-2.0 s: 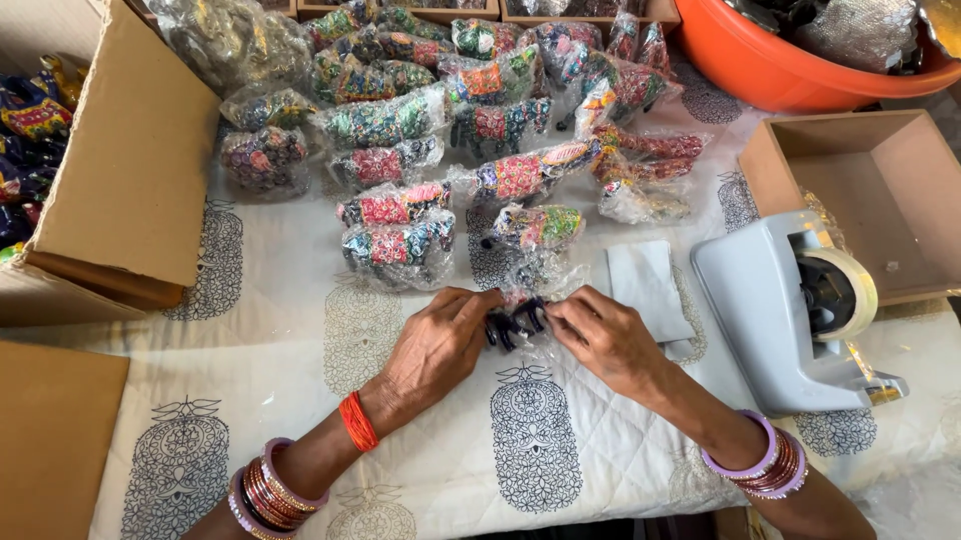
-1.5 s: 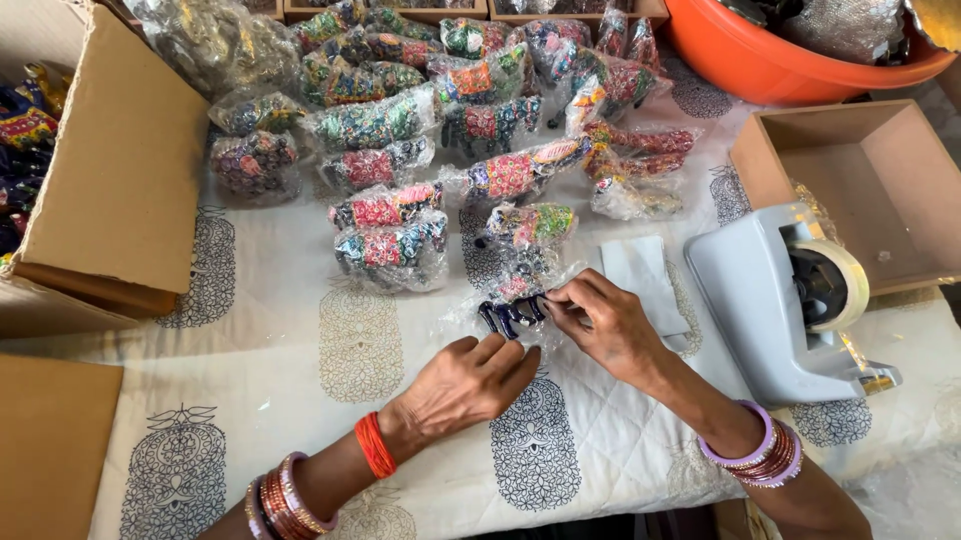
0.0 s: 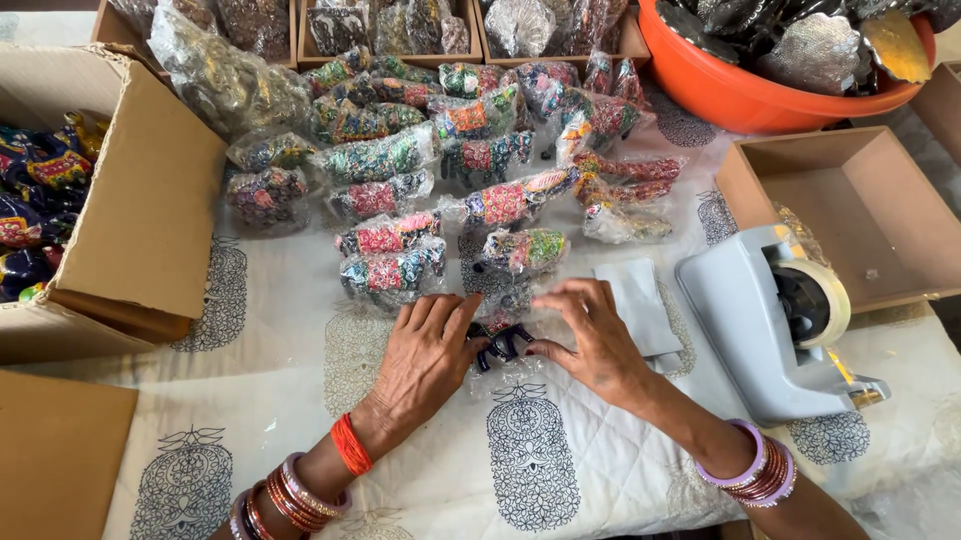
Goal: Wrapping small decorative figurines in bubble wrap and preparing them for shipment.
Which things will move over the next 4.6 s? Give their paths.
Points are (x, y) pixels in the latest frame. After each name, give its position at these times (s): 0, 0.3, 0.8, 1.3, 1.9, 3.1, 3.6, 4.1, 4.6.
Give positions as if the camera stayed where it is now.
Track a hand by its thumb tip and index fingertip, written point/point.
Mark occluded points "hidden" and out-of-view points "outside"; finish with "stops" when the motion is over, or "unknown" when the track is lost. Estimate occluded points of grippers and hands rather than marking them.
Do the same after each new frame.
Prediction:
left hand: (480, 341)/(473, 295) (496, 362)/(504, 341) (498, 374)/(504, 356) (493, 375)/(503, 363) (505, 395)/(505, 361) (494, 375)/(490, 365) (496, 381)/(501, 349) (499, 382)/(502, 321) (488, 403)/(525, 382)
right hand: (533, 347)/(542, 302) (532, 348)/(524, 311) (555, 325)/(556, 320) (560, 344)/(553, 334) (551, 373)/(543, 351) (560, 355)/(556, 346) (555, 378)/(550, 367) (550, 374)/(549, 364) (545, 374)/(544, 344)

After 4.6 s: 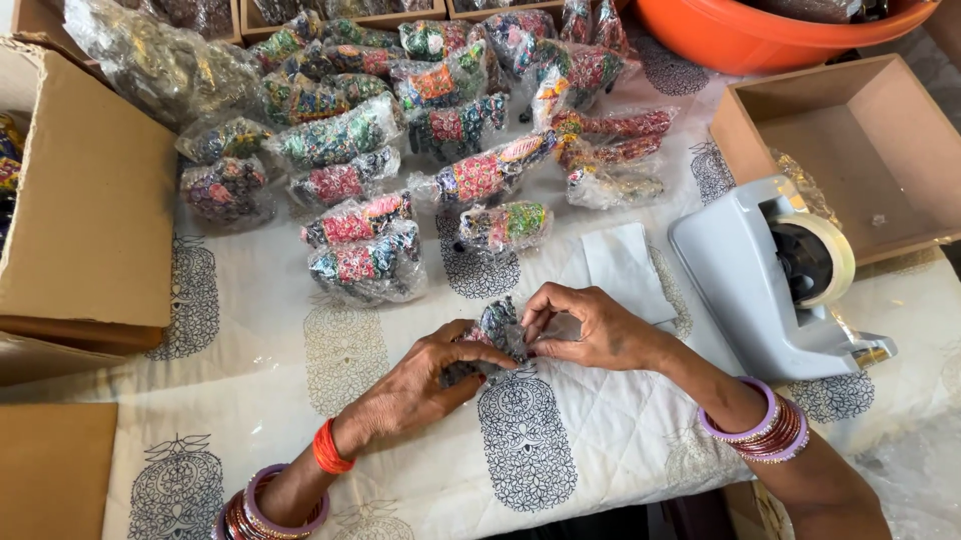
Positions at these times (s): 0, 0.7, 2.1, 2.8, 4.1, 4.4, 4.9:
left hand: (476, 391)/(513, 367) (474, 377)/(510, 344) (469, 374)/(503, 300) (471, 376)/(504, 302) (482, 392)/(490, 307) (474, 392)/(504, 301) (475, 387)/(494, 298)
right hand: (535, 355)/(532, 324) (529, 333)/(517, 268) (547, 301)/(539, 290) (544, 326)/(534, 318) (563, 294)/(559, 287) (547, 299)/(543, 290) (557, 300)/(554, 293)

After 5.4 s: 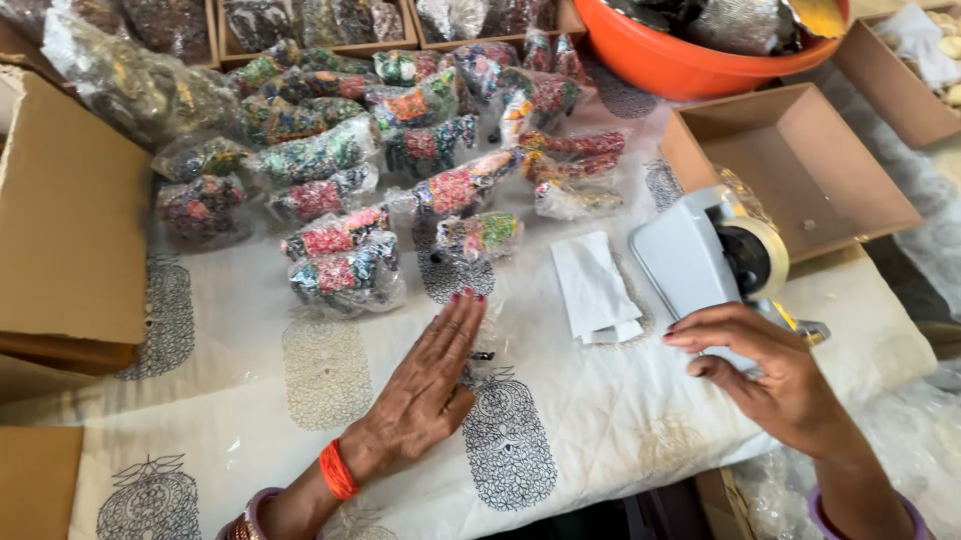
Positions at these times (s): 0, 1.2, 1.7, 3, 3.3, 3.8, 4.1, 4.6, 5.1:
left hand: (463, 400)/(474, 299) (469, 411)/(483, 315) (469, 414)/(494, 321) (467, 405)/(493, 319) (467, 402)/(487, 318) (472, 403)/(482, 312) (473, 403)/(480, 310) (474, 407)/(484, 313) (473, 407)/(490, 331)
right hand: (698, 363)/(676, 339) (526, 324)/(515, 312) (535, 325)/(530, 318) (535, 336)/(525, 322) (542, 323)/(535, 320) (544, 314)/(531, 317) (545, 320)/(531, 320) (551, 309)/(544, 302) (549, 316)/(538, 308)

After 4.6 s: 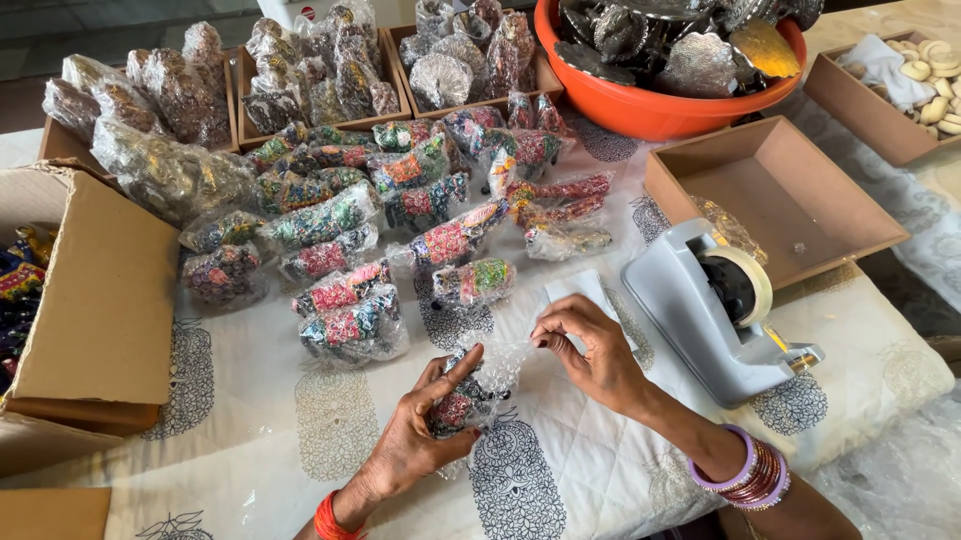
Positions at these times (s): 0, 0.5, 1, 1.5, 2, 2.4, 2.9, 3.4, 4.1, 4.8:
small dark painted elephant figurine in bubble wrap: (467, 399) (467, 399) (464, 403) (467, 402) (466, 402) (466, 402) (474, 418) (467, 411) (470, 413) (459, 406)
left hand: (478, 440)/(483, 348) (477, 439)/(489, 364) (478, 441)/(481, 354) (480, 442)/(483, 353) (478, 440)/(477, 352) (478, 442)/(479, 353) (469, 459)/(491, 368) (453, 446)/(475, 356) (464, 449)/(479, 360) (458, 441)/(467, 345)
right hand: (547, 341)/(538, 335) (545, 348)/(533, 341) (543, 355)/(532, 333) (539, 352)/(530, 347) (537, 359)/(530, 353) (539, 360)/(531, 352) (549, 339)/(564, 329) (544, 362)/(545, 337) (548, 367)/(542, 358) (530, 382)/(532, 333)

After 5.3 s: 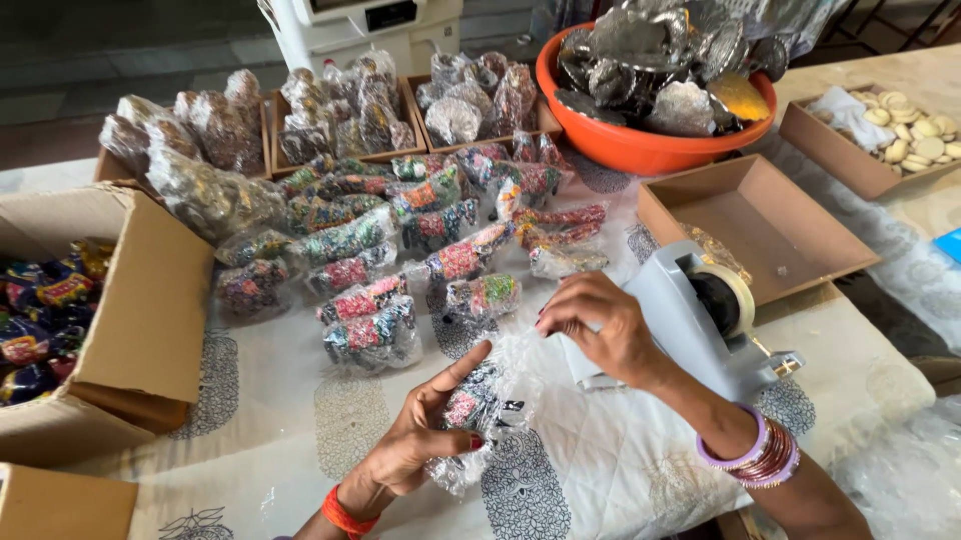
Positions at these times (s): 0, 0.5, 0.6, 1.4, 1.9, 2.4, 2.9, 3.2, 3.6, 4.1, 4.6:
small dark painted elephant figurine in bubble wrap: (479, 405) (367, 408) (374, 380) (442, 373) (451, 365) (443, 363) (455, 378) (456, 387) (474, 392) stops
left hand: (470, 446)/(485, 351) (357, 477)/(352, 333) (384, 440)/(358, 330) (458, 419)/(474, 336) (465, 420)/(434, 314) (455, 415)/(418, 302) (470, 422)/(445, 322) (472, 425)/(448, 329) (485, 429)/(464, 342) (480, 443)/(475, 365) (484, 443)/(470, 355)
right hand: (546, 329)/(546, 324) (622, 159)/(624, 163) (579, 212)/(580, 206) (492, 338)/(490, 334) (495, 324)/(501, 317) (528, 316)/(524, 309) (496, 444)/(489, 438) (504, 443)/(492, 441) (506, 453)/(511, 440) (521, 437)/(525, 429) (536, 391)/(538, 382)

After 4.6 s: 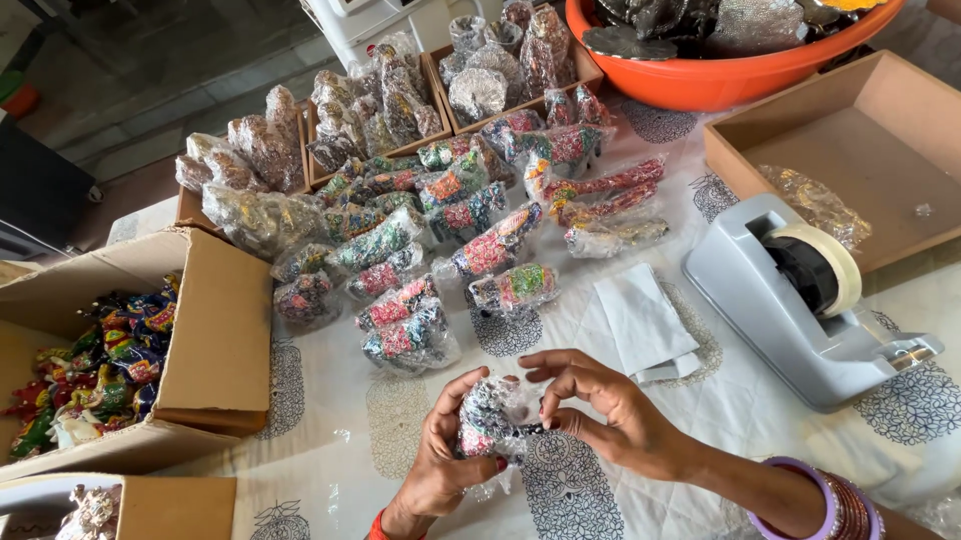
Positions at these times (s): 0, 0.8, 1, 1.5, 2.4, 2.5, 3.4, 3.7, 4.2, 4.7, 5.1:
left hand: (505, 470)/(489, 372) (511, 460)/(493, 390) (513, 461)/(486, 364) (523, 458)/(514, 388) (506, 457)/(501, 399) (502, 456)/(498, 403) (492, 445)/(490, 399) (484, 426)/(486, 399) (485, 410)/(488, 403) (486, 415)/(492, 405) (470, 410)/(482, 399)
right hand: (550, 421)/(550, 413) (563, 422)/(562, 418) (562, 422)/(551, 403) (558, 425)/(553, 419) (533, 504)/(529, 491) (527, 505)/(526, 493) (531, 391)/(535, 394) (525, 395)/(515, 396) (515, 407)/(495, 403) (513, 418)/(496, 395) (515, 414)/(504, 414)

